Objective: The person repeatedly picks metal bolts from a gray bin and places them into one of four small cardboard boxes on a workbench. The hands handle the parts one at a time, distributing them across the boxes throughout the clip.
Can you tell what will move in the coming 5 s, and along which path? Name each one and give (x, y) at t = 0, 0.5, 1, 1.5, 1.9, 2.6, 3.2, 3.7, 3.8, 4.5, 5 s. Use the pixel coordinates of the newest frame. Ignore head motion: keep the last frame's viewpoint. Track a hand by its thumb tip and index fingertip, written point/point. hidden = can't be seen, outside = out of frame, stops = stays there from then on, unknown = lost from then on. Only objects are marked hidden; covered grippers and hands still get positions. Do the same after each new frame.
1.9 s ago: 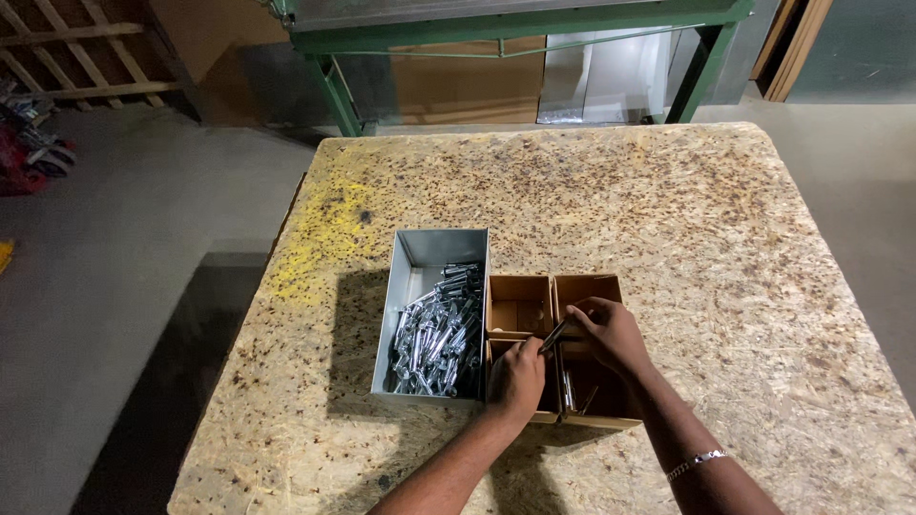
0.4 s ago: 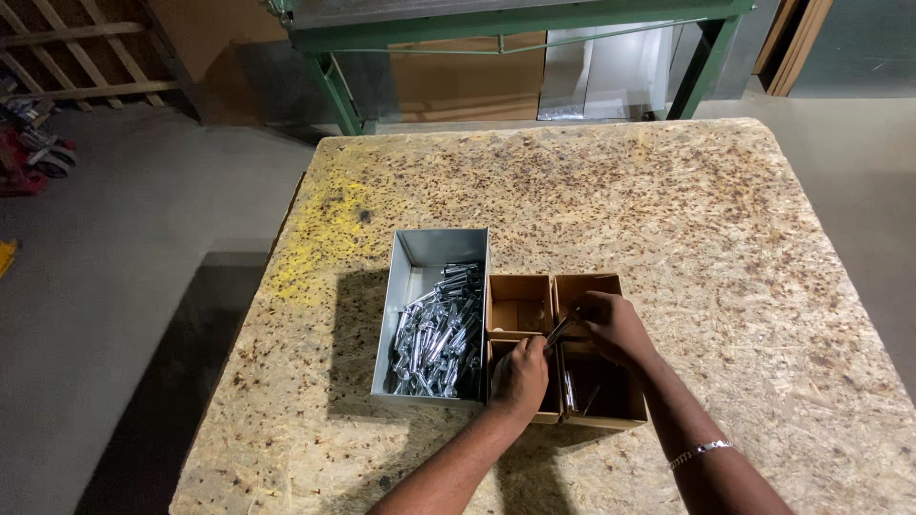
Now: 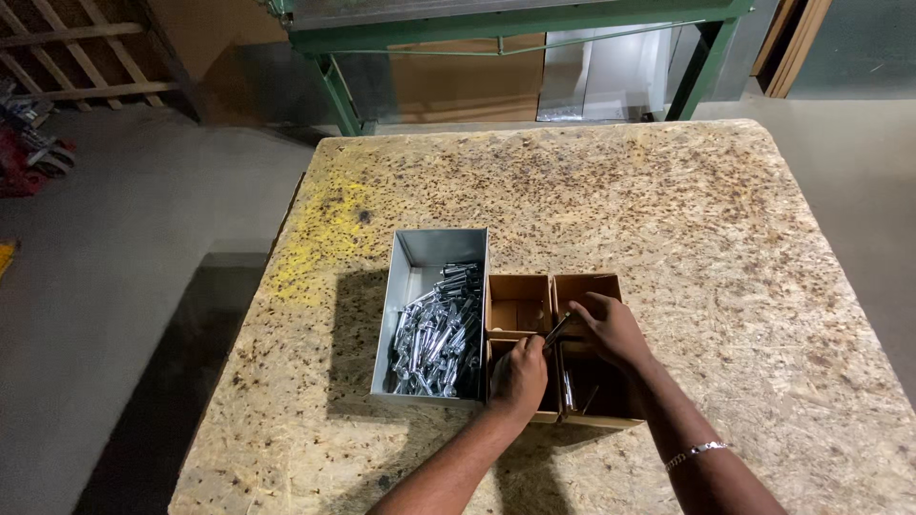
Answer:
metal anchor bolt: (555, 332) (557, 331) (555, 333) (556, 332) (555, 332) (525, 329) (535, 368) (518, 397) (518, 397) hidden hidden
metal anchor bolt: hidden hidden hidden hidden hidden hidden hidden hidden hidden (462, 306) (553, 341)
left hand: (535, 353)/(541, 344) (535, 357)/(542, 346) (537, 355)/(542, 344) (540, 356)/(542, 347) (534, 356)/(540, 345) (515, 352)/(515, 345) (530, 387)/(527, 372) (504, 361)/(506, 364) (470, 336)/(467, 329) (457, 315)/(453, 308) (537, 355)/(535, 341)
right hand: (573, 304)/(584, 296) (574, 319)/(562, 303) (576, 320)/(576, 298) (571, 310)/(569, 308) (581, 324)/(578, 291) (527, 301)/(534, 305) (595, 306)/(599, 303) (575, 367)/(572, 363) (576, 377)/(571, 357) (556, 366)/(565, 356) (575, 317)/(568, 328)

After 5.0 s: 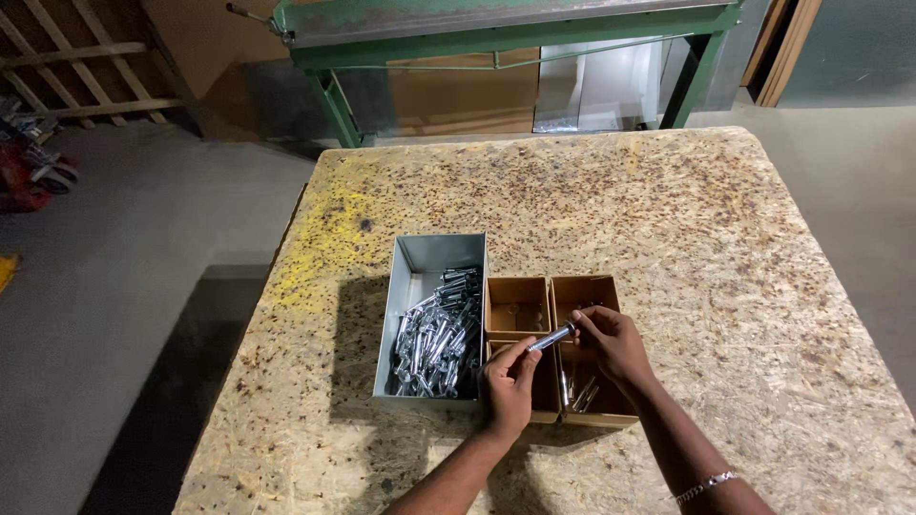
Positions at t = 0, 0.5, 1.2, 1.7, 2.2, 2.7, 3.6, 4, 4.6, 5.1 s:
left hand: (536, 351)/(534, 337) (551, 356)/(548, 346) (549, 349)/(549, 342) (544, 357)/(546, 343) (542, 355)/(549, 347) stops
right hand: (572, 314)/(566, 325) (571, 312)/(572, 320) (566, 304)/(579, 309) (574, 313)/(565, 305) (566, 310)/(566, 309) (564, 307)/(580, 300) (568, 306)/(568, 308) (576, 316)/(565, 304) (588, 323)/(569, 305) (570, 311)/(576, 315)

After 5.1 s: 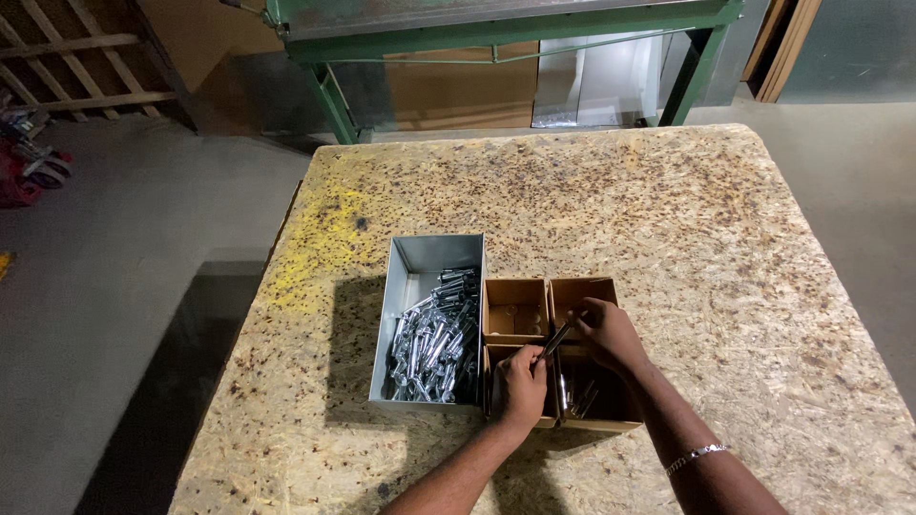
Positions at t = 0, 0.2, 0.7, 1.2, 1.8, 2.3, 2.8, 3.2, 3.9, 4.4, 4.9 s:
metal anchor bolt: (555, 339) (555, 340) (538, 340) (517, 350) (531, 379) (532, 388) (532, 388) (532, 388) hidden hidden hidden
metal anchor bolt: hidden hidden hidden hidden hidden hidden hidden (474, 327) (553, 356) (556, 345) (547, 339)
left hand: (540, 360)/(546, 355) (539, 360)/(547, 356) (527, 360)/(534, 358) (513, 370)/(517, 366) (533, 392)/(526, 397) (438, 338)/(429, 319) (422, 332)/(417, 323) (462, 337)/(468, 332) (545, 369)/(547, 359) (545, 361)/(550, 363) (533, 358)/(538, 364)
right hand: (568, 315)/(573, 318) (586, 327)/(576, 294) (543, 312)/(544, 319) (521, 320)/(520, 309) (576, 346)/(581, 350) (563, 364)/(567, 358) (560, 363)/(567, 364) (551, 352)/(553, 359) (572, 335)/(570, 345) (569, 322)/(568, 324) (570, 327)/(561, 318)

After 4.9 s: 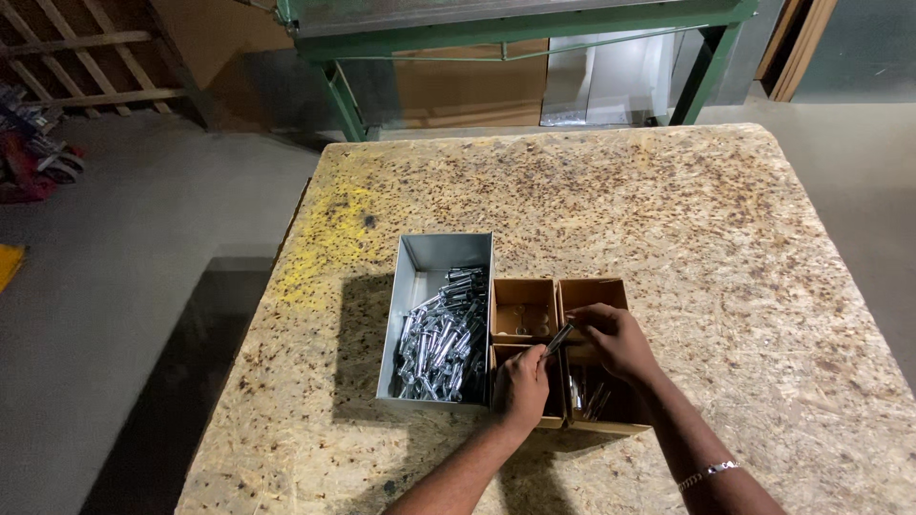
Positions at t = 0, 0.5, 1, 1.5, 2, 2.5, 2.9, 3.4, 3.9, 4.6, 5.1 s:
metal anchor bolt: (557, 339) (557, 338) (557, 339) (558, 341) (559, 340) (560, 341) (556, 342) (526, 333) (539, 371) (537, 389) (537, 389)
left hand: (542, 359)/(547, 364) (539, 361)/(548, 356) (539, 362)/(545, 356) (539, 365)/(546, 347) (541, 365)/(546, 354) (544, 366)/(547, 354) (540, 366)/(542, 353) (523, 355)/(527, 365) (532, 393)/(529, 380) (463, 350)/(454, 331) (435, 362)/(439, 357)
right hand: (580, 327)/(570, 319) (570, 313)/(572, 321) (570, 309)/(582, 302) (576, 319)/(570, 313) (574, 323)/(571, 313) (577, 328)/(569, 312) (567, 309)/(563, 303) (543, 293)/(544, 293) (605, 304)/(613, 301) (597, 392)/(584, 369) (579, 378)/(576, 374)

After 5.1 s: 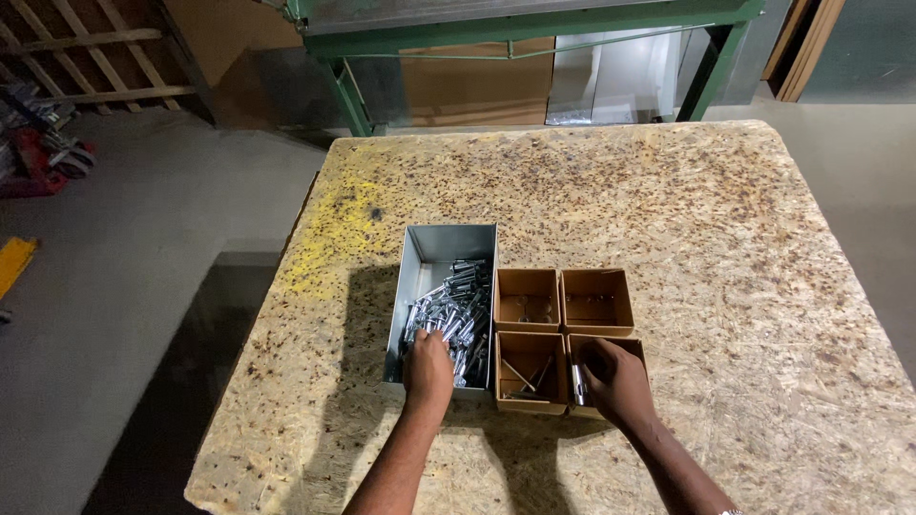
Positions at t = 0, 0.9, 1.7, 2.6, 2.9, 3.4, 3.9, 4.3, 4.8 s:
metal anchor bolt: hidden (559, 330) (563, 326) (566, 325) (565, 325) (562, 325) (560, 322) (537, 335) (537, 343)
left hand: (441, 349)/(444, 344) (546, 343)/(544, 336) (554, 341)/(551, 335) (556, 340)/(552, 335) (554, 341)/(550, 335) (552, 342)/(550, 337) (546, 341)/(545, 334) (528, 353)/(528, 346) (532, 360)/(534, 346)
right hand: (582, 364)/(579, 360) (572, 308)/(575, 316) (581, 304)/(583, 308) (590, 319)/(575, 301) (584, 315)/(577, 296) (582, 315)/(576, 294) (570, 298)/(571, 287) (546, 305)/(550, 303) (544, 314)/(546, 309)

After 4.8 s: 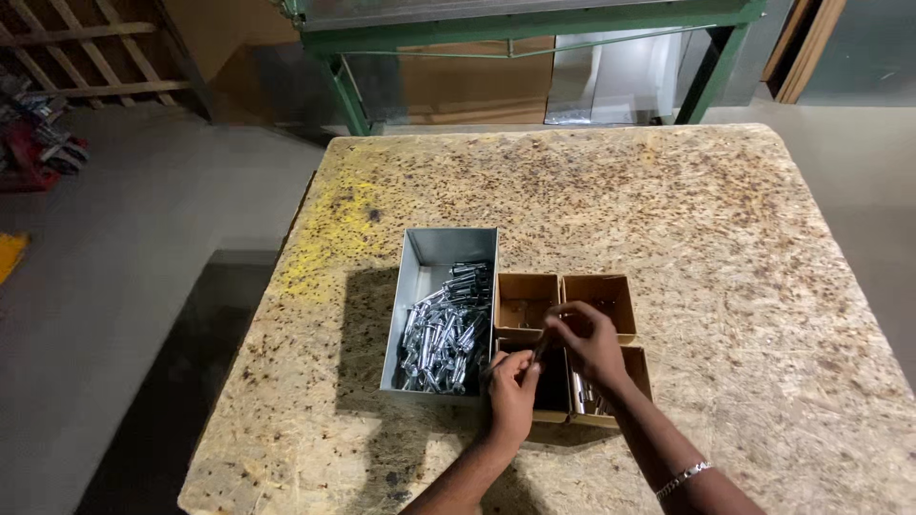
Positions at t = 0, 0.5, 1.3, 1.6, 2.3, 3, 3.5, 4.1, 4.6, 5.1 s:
metal anchor bolt: (538, 351) (536, 369) (535, 379) (535, 379) hidden hidden hidden hidden hidden hidden
left hand: (533, 367)/(534, 353) (527, 383)/(524, 389) (444, 351)/(438, 344) (438, 346)/(439, 351) (533, 345)/(537, 343) (553, 341)/(555, 341) stops
right hand: (546, 321)/(547, 316) (604, 357)/(595, 340) (579, 371)/(578, 358) (582, 366)/(582, 359) (570, 316)/(569, 321) (592, 317)/(577, 303) (592, 320)/(578, 305) (587, 317)/(573, 299) (583, 311)/(575, 304) (586, 310)/(579, 296)

